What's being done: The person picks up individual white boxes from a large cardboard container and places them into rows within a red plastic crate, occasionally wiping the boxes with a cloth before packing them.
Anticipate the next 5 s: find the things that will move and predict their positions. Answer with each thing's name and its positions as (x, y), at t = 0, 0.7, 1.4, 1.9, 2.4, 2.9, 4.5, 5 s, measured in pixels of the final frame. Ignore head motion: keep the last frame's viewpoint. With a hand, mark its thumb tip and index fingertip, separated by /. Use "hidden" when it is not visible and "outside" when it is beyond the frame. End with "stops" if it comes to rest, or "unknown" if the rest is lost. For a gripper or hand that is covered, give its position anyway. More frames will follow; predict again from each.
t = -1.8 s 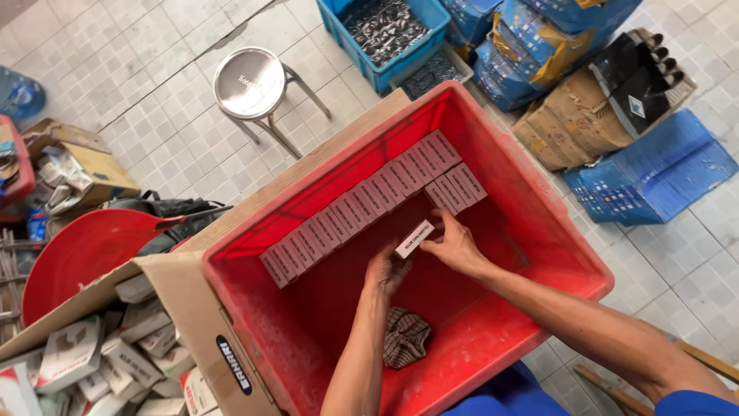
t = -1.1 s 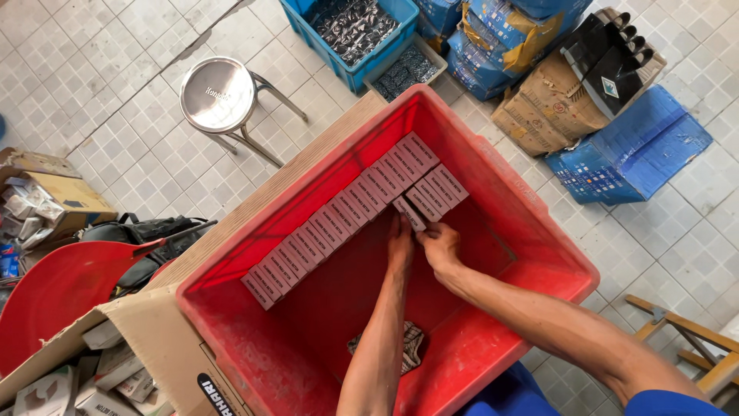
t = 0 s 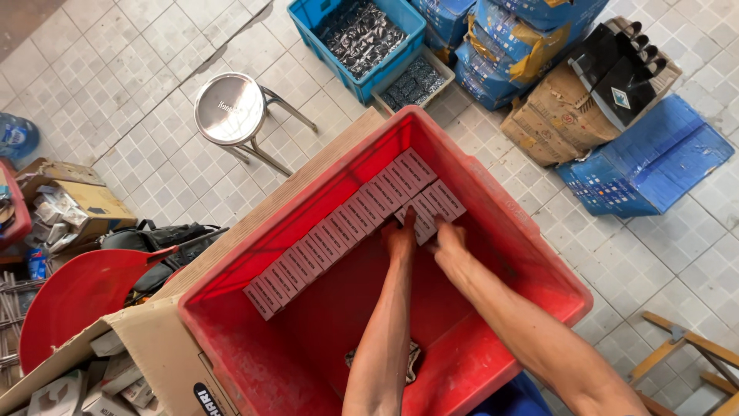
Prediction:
striped cloth: (409, 361) (409, 361) (409, 361) (409, 361) (409, 361) (375, 350) outside outside
left hand: (416, 212)/(399, 230) (409, 209)/(407, 218) (292, 402)/outside outside outside outside outside outside
right hand: (435, 219)/(447, 227) (434, 229)/(448, 238) (277, 373)/(262, 363) outside outside (403, 354)/(372, 389) outside outside

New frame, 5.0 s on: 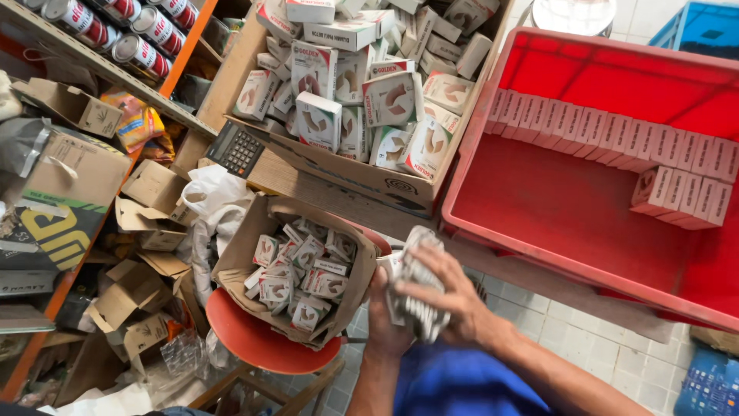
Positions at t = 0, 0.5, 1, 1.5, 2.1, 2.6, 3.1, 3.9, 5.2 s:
striped cloth: (425, 287) (427, 284) (466, 295) (494, 277) (490, 287) (548, 270) (541, 252) (497, 190) (507, 205)
small white box: (394, 287) (403, 273) (433, 251) (468, 273) (468, 227) (497, 253) (505, 261) (459, 231) (622, 192)
left hand: (385, 277)/(425, 260) (396, 271)/(429, 251) (429, 262)/(438, 240) (491, 293)/(470, 267) (450, 223)/(470, 224) (475, 235)/(505, 258) (476, 240)/(520, 242) (452, 236)/(465, 218) (634, 199)/(583, 195)
right hand: (417, 328)/(401, 293) (429, 317)/(413, 288) (465, 285)/(464, 259) (499, 293)/(485, 253) (491, 319)/(503, 280) (536, 291)/(548, 259) (526, 283)/(538, 240) (491, 218)/(493, 181) (597, 218)/(611, 217)

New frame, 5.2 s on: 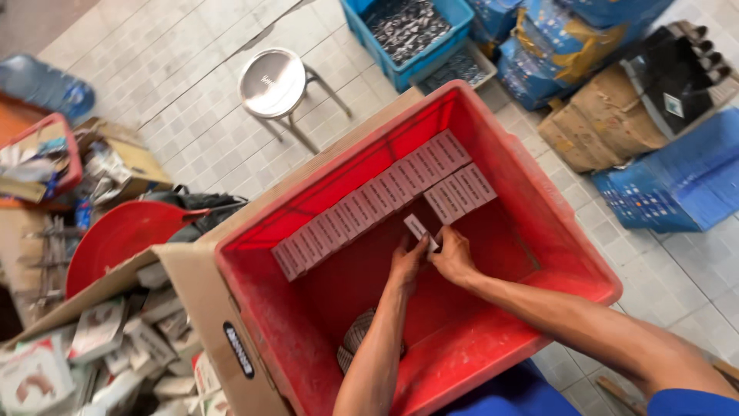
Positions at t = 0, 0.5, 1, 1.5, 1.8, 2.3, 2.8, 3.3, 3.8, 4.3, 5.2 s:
striped cloth: (360, 341) (360, 341) (360, 341) (360, 341) (360, 341) (360, 341) (360, 341) (360, 341) (377, 314) (540, 320) (699, 364)
small white box: (420, 233) (430, 215) (430, 210) stops
small white box: (161, 276) (161, 276) (161, 276) (161, 276) (161, 276) (176, 253) (146, 302) (324, 327) (318, 354) hidden hidden
left hand: (432, 233)/(407, 237) (437, 213)/(423, 220) (437, 201)/(427, 220) (445, 203)/(432, 214) (377, 247)/(388, 247) (322, 348)/(349, 368) (303, 353)/(319, 355) (307, 340)/(312, 324) (306, 355)/(298, 317) (553, 320)/(558, 287) (646, 309)/(684, 305)
right hand: (429, 260)/(436, 248) (444, 228)/(456, 229) (436, 222)/(450, 226) (440, 236)/(456, 229) (348, 262)/(342, 248) (189, 286)/(189, 288) (185, 284)/(185, 289) (365, 317)/(361, 312) (386, 326)/(369, 313) (559, 380)/(553, 338) (691, 367)/(709, 341)

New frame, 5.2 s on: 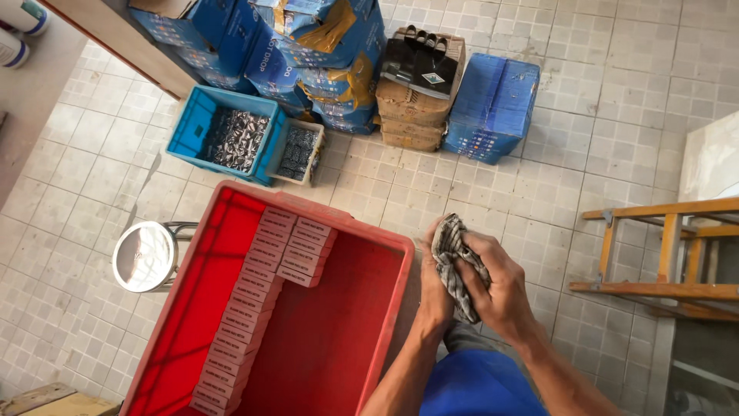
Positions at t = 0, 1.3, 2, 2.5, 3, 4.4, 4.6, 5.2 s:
striped cloth: (457, 263) (451, 250) (430, 229) (439, 233) (447, 214) (484, 210) (484, 207) (436, 233)
small white box: hidden (418, 218) (420, 199) (421, 220) (441, 232) (473, 249) (467, 241) (420, 214)
left hand: (419, 249)/(450, 225) (416, 214)/(400, 205) (415, 206)/(430, 190) (413, 221)/(431, 212) (430, 214)/(448, 204) (467, 295)/(452, 218) (473, 280)/(449, 205) (408, 208)/(424, 205)
right hand: (462, 268)/(461, 241) (443, 282)/(450, 264) (434, 260)/(429, 248) (431, 252)/(441, 244) (450, 226)/(449, 208) (473, 226)/(476, 218) (480, 222)/(479, 213) (454, 240)/(456, 227)

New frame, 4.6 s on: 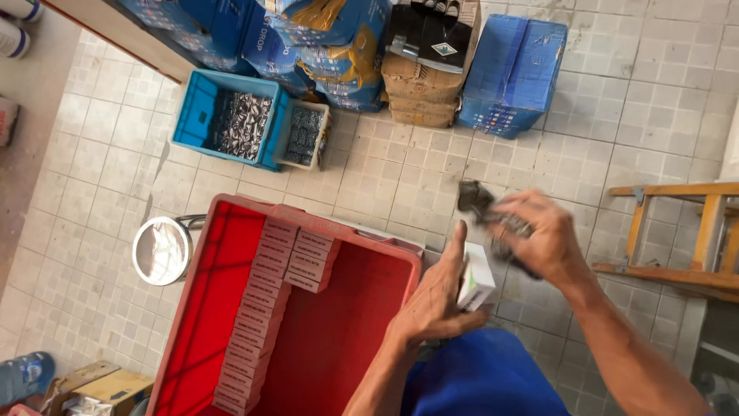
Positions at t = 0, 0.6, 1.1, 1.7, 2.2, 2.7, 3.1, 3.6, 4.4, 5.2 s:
striped cloth: (497, 224) (442, 252) (454, 246) (460, 234) (407, 242) outside stops
small white box: (475, 277) (424, 230) (425, 222) (437, 244) (373, 330) (260, 401) (283, 381) (304, 315) (305, 287) (301, 280)
left hand: (483, 311)/(457, 225) (412, 220)/(430, 214) (402, 223)/(411, 207) (435, 242)/(439, 214) (376, 336)/(373, 282) (244, 409)/(262, 379) (264, 356)/(303, 365) (308, 314)/(310, 311) (303, 289)/(298, 289) (305, 285)/(307, 289)
right hand: (491, 240)/(490, 229) (463, 260)/(464, 246) (473, 267)/(479, 238) (453, 230)/(458, 204) (400, 250)/(399, 236) (305, 404)/(294, 398) (292, 373)/(261, 367) (311, 336)/(324, 307) (318, 290)/(335, 281) (300, 313)/(308, 286)

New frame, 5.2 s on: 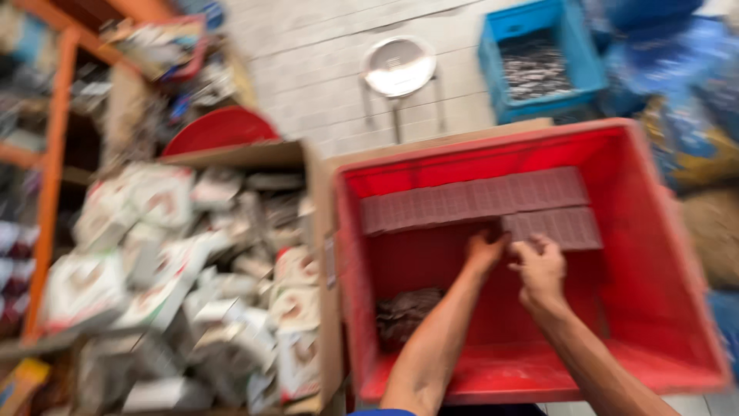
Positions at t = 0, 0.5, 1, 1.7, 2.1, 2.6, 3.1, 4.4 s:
striped cloth: (404, 317) (404, 317) (404, 317) (404, 317) (404, 317) (423, 290) (674, 349) outside
small white box: (222, 313) (222, 313) (244, 300) (365, 267) (353, 326) (389, 317) (623, 380) outside
small white box: (231, 350) (276, 341) (278, 306) (281, 254) (300, 249) (300, 249) hidden hidden
left hand: (516, 233)/(492, 232) (414, 313)/(420, 337) unknown
right hand: (511, 247)/(531, 240) (248, 329)/(242, 295) (261, 316)/(252, 283) (386, 267)/(385, 237) (377, 287)/(362, 269) (420, 301)/(416, 289) (661, 370)/(688, 345) outside

